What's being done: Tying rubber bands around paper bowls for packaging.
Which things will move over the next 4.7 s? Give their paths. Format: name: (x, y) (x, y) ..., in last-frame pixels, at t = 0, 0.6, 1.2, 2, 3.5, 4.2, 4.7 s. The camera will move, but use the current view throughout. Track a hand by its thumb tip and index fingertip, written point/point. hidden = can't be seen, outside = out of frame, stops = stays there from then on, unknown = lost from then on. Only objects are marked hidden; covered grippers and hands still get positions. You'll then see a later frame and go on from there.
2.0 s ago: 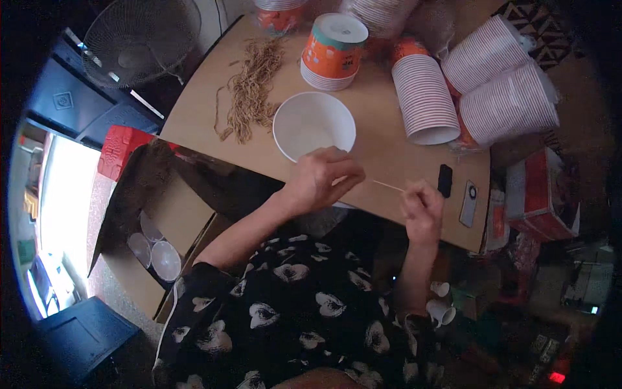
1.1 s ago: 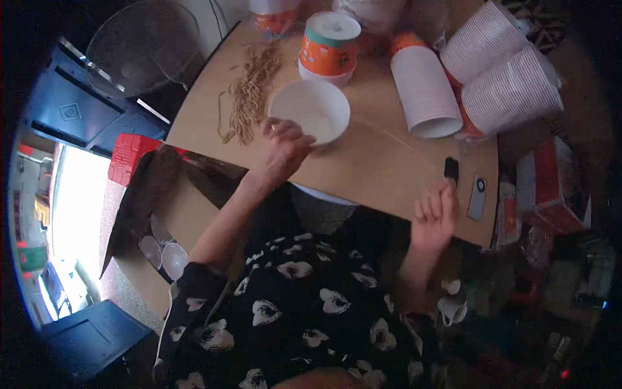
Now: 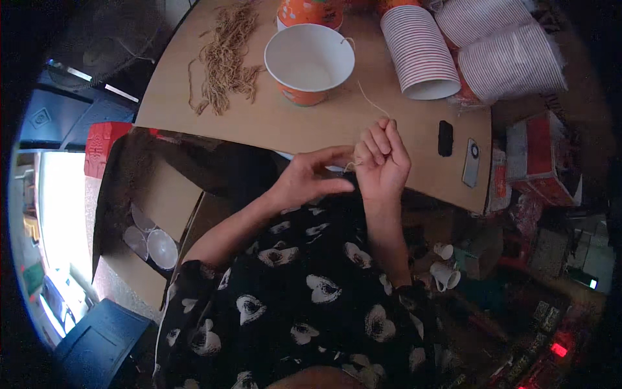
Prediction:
orange paper bowl: (309, 63) (309, 63) (309, 63) (301, 53) (280, 81) (304, 91) (311, 94)
tan twine strand: (372, 103) (348, 42) (354, 91) (344, 44) (290, 97) (325, 134) (309, 127)
left hand: (351, 180)/(355, 158) (326, 194)/(331, 186) (314, 178)/(316, 177) (265, 73)/(274, 59) (279, 103)/(279, 100) (303, 131)/(302, 127) (295, 93)/(302, 101)
right hand: (396, 124)/(388, 125) (324, 171)/(323, 153) (330, 180)/(332, 175) (342, 68)/(349, 56) (296, 104)/(300, 104) (348, 138)/(350, 127) (322, 138)/(321, 126)

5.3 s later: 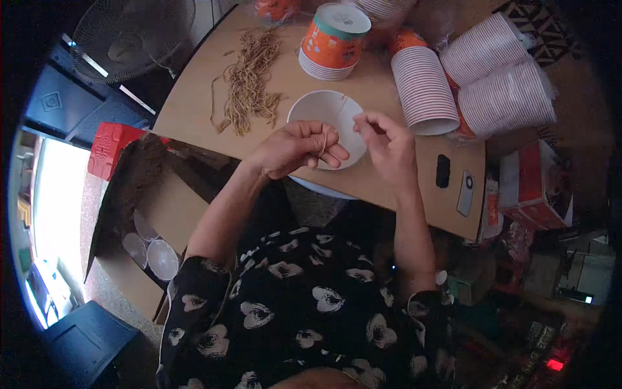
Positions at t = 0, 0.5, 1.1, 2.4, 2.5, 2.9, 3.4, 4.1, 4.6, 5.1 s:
tan twine strand: (324, 144) (330, 148) (343, 133) (343, 128) (343, 127) (342, 126) (339, 130) (341, 138) (340, 136) (346, 142)
left hand: (331, 136)/(336, 144) (336, 143)/(339, 153) (336, 133)/(348, 143) (332, 133)/(335, 130) (334, 136)/(338, 131) (337, 134)/(337, 127) (332, 135)/(331, 131) (331, 133)/(331, 131) (333, 137)/(333, 134) (339, 145)/(341, 138)
right hand: (363, 125)/(360, 118) (348, 150)/(347, 142) (367, 130)/(366, 126) (356, 119)/(350, 118) (350, 123)/(345, 122) (347, 126)/(344, 129) (344, 127)/(342, 131) (345, 145)/(348, 134) (345, 144)/(347, 139) (351, 141)/(349, 141)

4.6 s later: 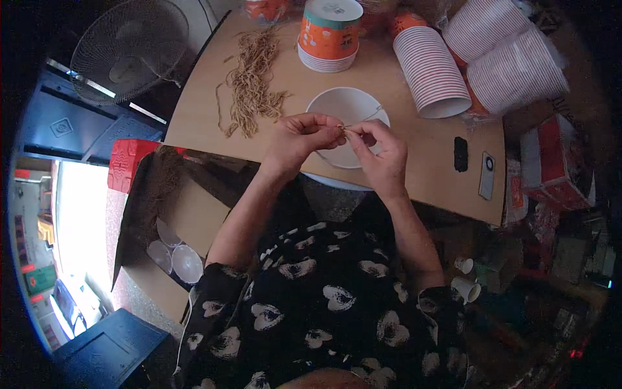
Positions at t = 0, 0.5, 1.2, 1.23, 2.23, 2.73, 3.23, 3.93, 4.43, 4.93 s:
tan twine strand: (345, 127) (352, 133) (348, 127) (349, 128) (352, 139) (353, 144) (359, 132) (354, 137) (357, 134) (352, 137)
left hand: (337, 130)/(338, 126) (344, 136)/(346, 130) (342, 131)/(344, 129) (342, 131)/(343, 129) (345, 143)/(344, 138) (347, 147)/(343, 143) (346, 143)/(340, 140) (342, 139)/(346, 122) (342, 140)/(348, 116) (338, 138)/(336, 134)
right hand: (351, 135)/(353, 130) (356, 132)/(355, 132) (361, 126)/(357, 122) (358, 127)/(355, 124) (357, 138)/(354, 134) (355, 143)/(355, 145) (366, 132)/(359, 128) (364, 128)/(360, 133) (369, 123)/(367, 129) (362, 141)/(362, 140)

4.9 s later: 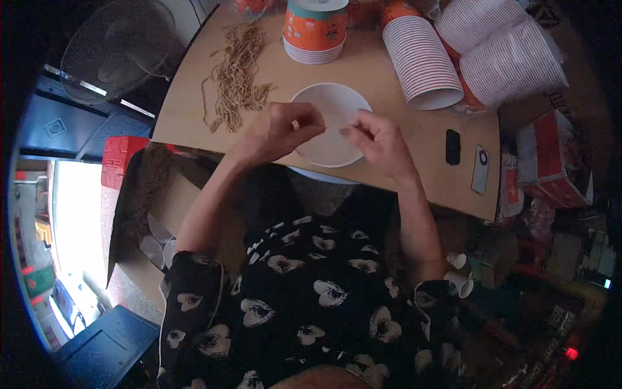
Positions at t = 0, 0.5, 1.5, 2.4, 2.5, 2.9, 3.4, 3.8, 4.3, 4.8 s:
orange paper bowl: (331, 124) (341, 117) outside (316, 25) (324, 20) (314, 15) stops
orange paper bowl: (434, 96) (434, 96) (434, 96) (434, 96) (434, 96) (434, 96) (442, 96) (436, 100) (431, 135) (336, 89)
tan twine strand: (334, 128) (390, 115) (305, 28) hidden hidden hidden hidden hidden hidden hidden
left hand: (318, 130)/(317, 126) (301, 148)/(309, 135) outside (273, 43)/(270, 37) (279, 38)/(275, 29) (351, 74)/(354, 68) (437, 86)/(436, 80) (437, 89)/(432, 81) (405, 92)/(404, 87) (232, 106)/(234, 100)
right hand: (344, 132)/(345, 132) (422, 124)/(414, 138) outside outside/(341, 4) outside/(344, 2) (429, 90)/(425, 90) (443, 88)/(441, 89) (445, 88)/(445, 86) (438, 148)/(441, 146) (334, 126)/(334, 119)

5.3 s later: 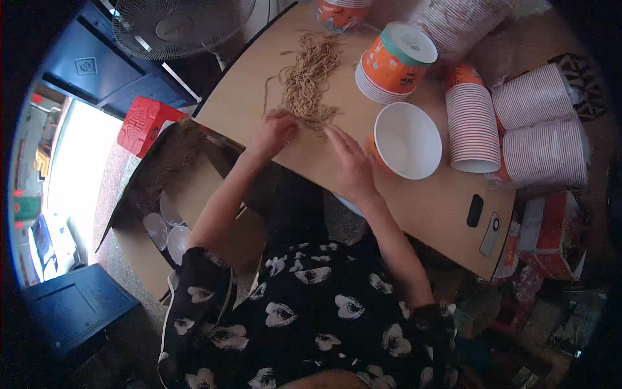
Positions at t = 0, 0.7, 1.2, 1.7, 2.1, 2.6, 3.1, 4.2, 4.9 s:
orange paper bowl: (405, 142) (405, 142) (405, 142) (405, 142) (405, 142) (405, 142) (405, 142) (401, 184) (383, 190)
tan twine strand: hidden hidden (278, 171) (331, 176) (382, 183) (400, 207) (393, 218) (420, 194) (395, 205)
left hand: (292, 129)/(294, 125) (292, 130)/(294, 127) (273, 194)/(271, 191) (277, 225)/(274, 218) (369, 185)/(365, 168) (396, 201)/(396, 183) (390, 210)/(388, 212) (393, 188)/(400, 168) (361, 194)/(373, 185)
right hand: (338, 154)/(330, 129) (301, 96)/(295, 78) (299, 98)/(295, 82) (286, 108)/(283, 96) (387, 189)/(375, 189) (402, 211)/(401, 208) (398, 222)/(399, 220) (423, 201)/(430, 199) (399, 205)/(404, 203)

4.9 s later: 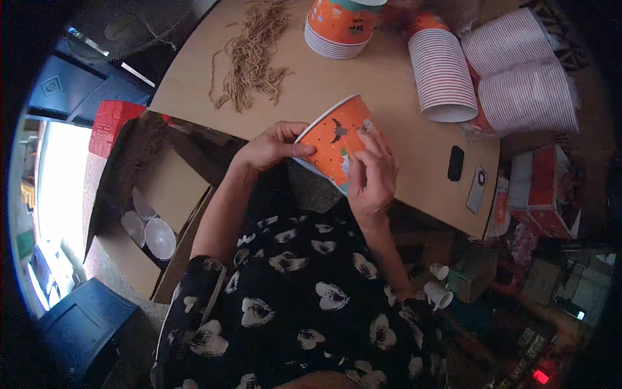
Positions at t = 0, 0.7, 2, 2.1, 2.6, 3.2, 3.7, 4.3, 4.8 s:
orange paper bowl: (337, 142) (339, 137) (330, 113) (329, 111) (323, 105) (325, 101) (335, 105) (342, 107) (330, 97)
tan twine strand: (350, 155) (335, 155) (342, 127) (343, 125) (341, 127) (351, 137) (350, 148) (348, 150) (375, 135)
left hand: (312, 150)/(325, 138) (312, 142)/(324, 127) (329, 133)/(334, 111) (330, 133)/(335, 111) (330, 134)/(336, 112) (341, 141)/(345, 128) (349, 150)/(344, 144) (347, 151)/(347, 139) (336, 139)/(337, 124)
right hand: (354, 155)/(359, 151) (337, 161)/(344, 156) (347, 139)/(352, 136) (347, 136)/(353, 133) (342, 136)/(352, 134) (351, 140)/(359, 138) (376, 152)/(381, 137) (357, 152)/(354, 149) (397, 132)/(393, 128)

